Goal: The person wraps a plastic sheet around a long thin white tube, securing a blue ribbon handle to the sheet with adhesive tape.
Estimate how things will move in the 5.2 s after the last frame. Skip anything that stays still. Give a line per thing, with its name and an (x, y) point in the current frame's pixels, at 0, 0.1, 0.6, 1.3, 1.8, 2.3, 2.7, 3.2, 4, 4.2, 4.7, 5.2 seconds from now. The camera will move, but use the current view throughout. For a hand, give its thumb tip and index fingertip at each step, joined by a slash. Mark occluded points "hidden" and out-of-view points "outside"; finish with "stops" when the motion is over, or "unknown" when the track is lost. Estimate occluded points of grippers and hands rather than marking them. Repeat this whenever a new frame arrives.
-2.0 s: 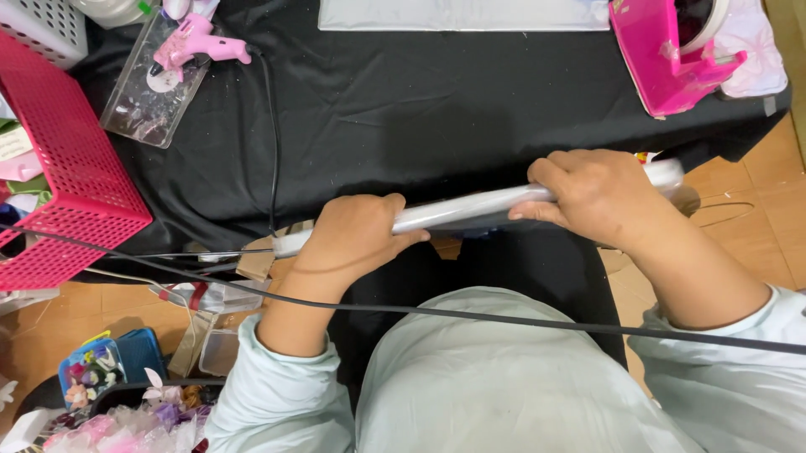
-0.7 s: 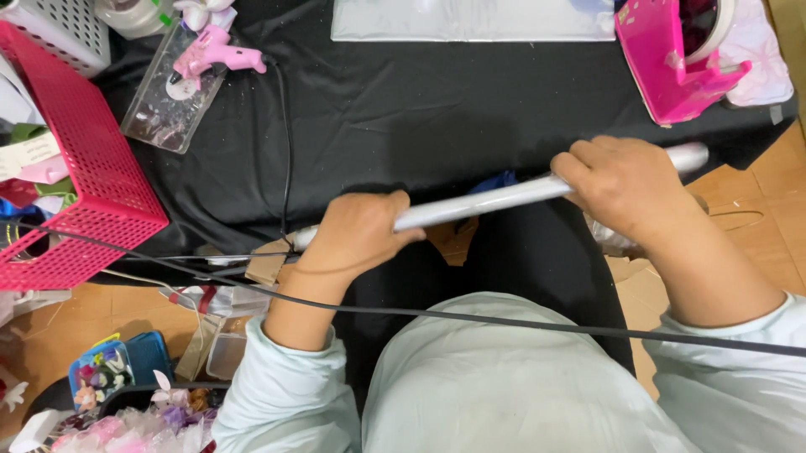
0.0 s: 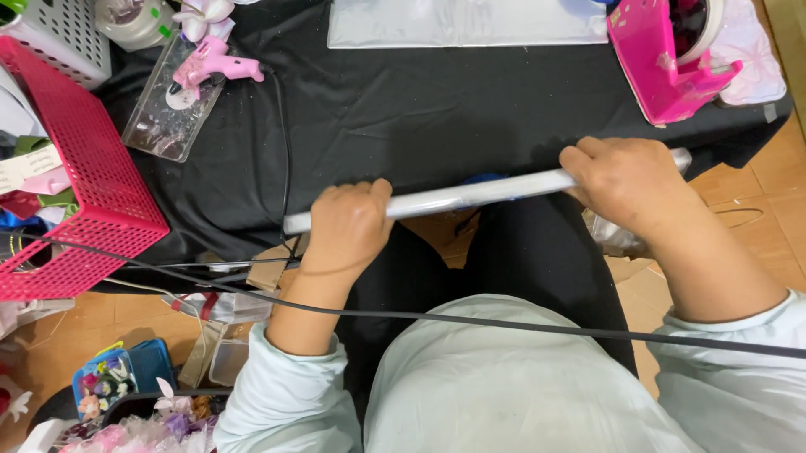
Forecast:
rolled plastic sheet with blue ribbon handle: (485, 193) (482, 197) (483, 196) (486, 198) (489, 201) (505, 210) (507, 213) (492, 222) (489, 215) (491, 208) (488, 211) (465, 167)
left hand: (376, 208)/(375, 212) (355, 200)/(370, 211) (354, 198)/(360, 205) (349, 199)/(364, 212) (378, 222)/(367, 218) (392, 235)/(380, 232) (428, 214)/(435, 218) (451, 239)/(450, 226) (440, 225)/(437, 222) (426, 202)/(431, 216) (433, 219)/(433, 223) (457, 210)/(436, 224)
right hand: (566, 182)/(586, 172) (556, 197)/(579, 179) (575, 191)/(594, 180) (586, 168)/(614, 177) (594, 155)/(629, 172) (569, 155)/(607, 180) (536, 183)/(562, 197) (520, 192)/(532, 206) (524, 174)/(544, 195) (526, 182)/(542, 193) (539, 173)/(545, 194) (525, 215)/(523, 183)

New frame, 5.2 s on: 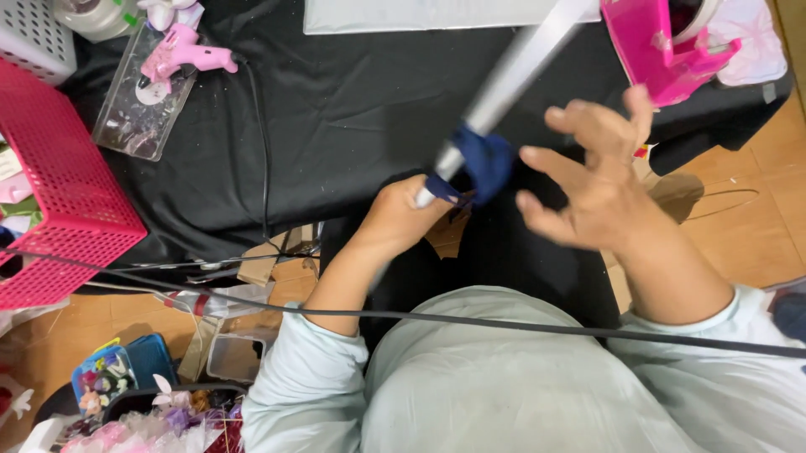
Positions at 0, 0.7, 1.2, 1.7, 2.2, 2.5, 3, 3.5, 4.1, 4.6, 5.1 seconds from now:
rolled plastic sheet with blue ribbon handle: (458, 151) (398, 104) (354, 111) (346, 111) (365, 109) (363, 110) (372, 119) stops
left hand: (451, 196)/(429, 211) (415, 94)/(424, 131) (367, 99)/(380, 130) (380, 102)/(388, 131) (410, 112)/(413, 150) (409, 117)/(415, 153) (415, 120)/(420, 152) (412, 122)/(418, 153) (410, 126)/(420, 156) (404, 123)/(419, 148) (403, 125)/(418, 151)
right hand: (520, 201)/(517, 166) (567, 438)/(524, 418) (508, 324)/(518, 277) (479, 298)/(494, 239) (512, 274)/(475, 254) (560, 236)/(462, 226) (469, 292)/(486, 240) (466, 290)/(488, 258) (479, 287)/(473, 234) (560, 232)/(465, 228) (469, 301)/(481, 238)

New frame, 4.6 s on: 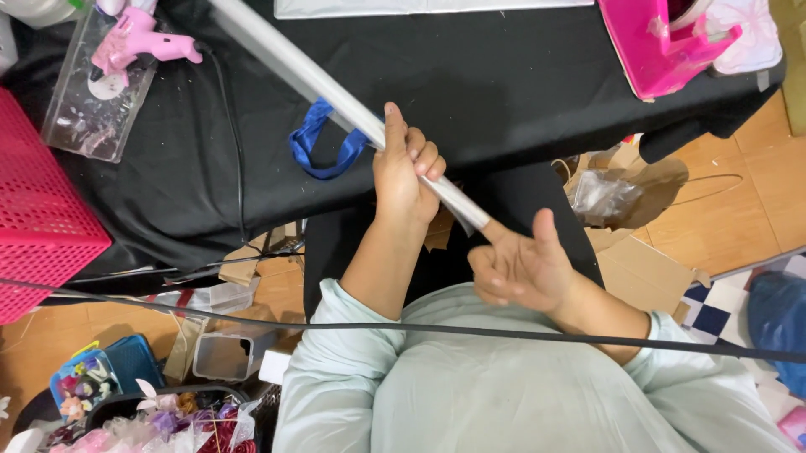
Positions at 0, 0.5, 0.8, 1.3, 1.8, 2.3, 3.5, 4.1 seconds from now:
rolled plastic sheet with blue ribbon handle: (350, 111) (355, 109) (357, 108) (369, 114) (361, 96) (498, 178) (482, 228) (379, 245)
left hand: (387, 108)/(404, 135) (387, 110)/(404, 137) (390, 109)/(406, 137) (394, 111)/(412, 142) (399, 116)/(413, 156) (513, 204)/(504, 186) (529, 178)/(511, 171) (431, 209)/(441, 201)
right hand: (550, 218)/(454, 217) (459, 290)/(470, 225) (474, 279)/(468, 216) (483, 285)/(465, 223) (486, 264)/(499, 244) (499, 160)/(488, 141) (453, 200)/(470, 193) (576, 225)/(579, 164)

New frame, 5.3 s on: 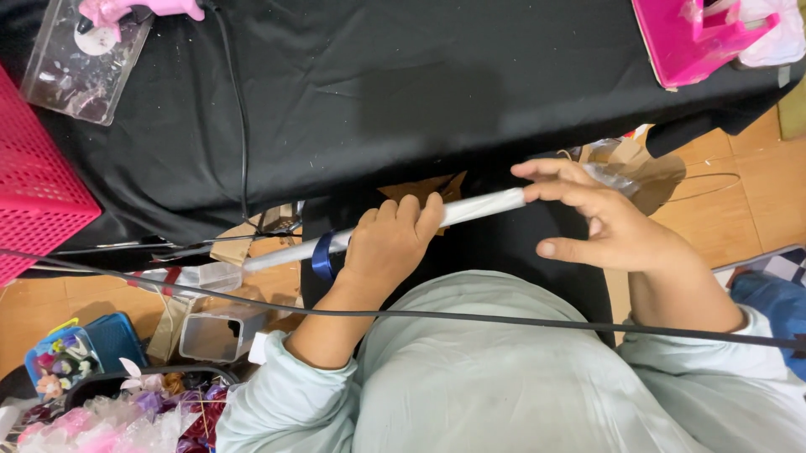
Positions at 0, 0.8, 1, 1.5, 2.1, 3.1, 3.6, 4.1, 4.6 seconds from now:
rolled plastic sheet with blue ribbon handle: (350, 239) (373, 290) (355, 272) (332, 239) (352, 240) (385, 219) (351, 224) (345, 242) (345, 227)
left hand: (415, 208)/(431, 197) (456, 272)/(441, 275) (452, 254)/(435, 244) (408, 221)/(457, 201) (449, 222)/(494, 211) (378, 203)/(380, 217) (345, 216)/(353, 223) (361, 249)/(350, 246) (376, 197)/(342, 230)
right hand: (532, 245)/(520, 196) (534, 277)/(521, 236) (537, 280)/(511, 229) (556, 202)/(499, 215) (521, 206)/(518, 193) (591, 170)/(550, 186) (551, 266)/(544, 232) (532, 262)/(530, 240) (560, 272)/(524, 238)

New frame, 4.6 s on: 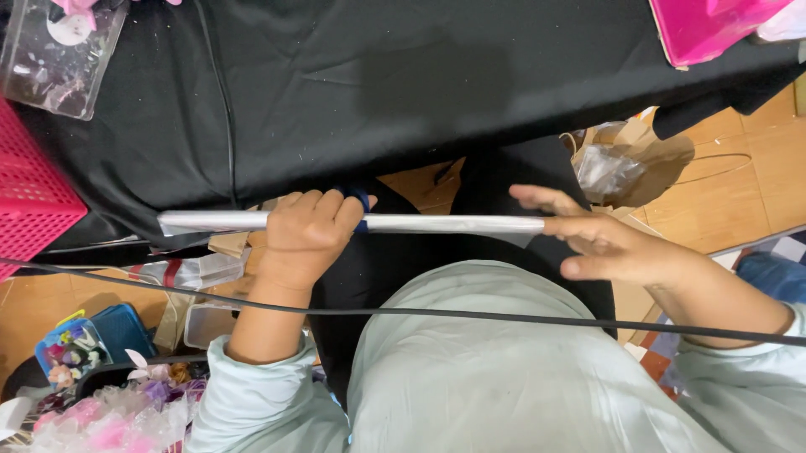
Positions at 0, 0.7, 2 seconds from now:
right hand: (563, 267)/(526, 231) (543, 260)/(546, 239) (571, 244)/(547, 222)

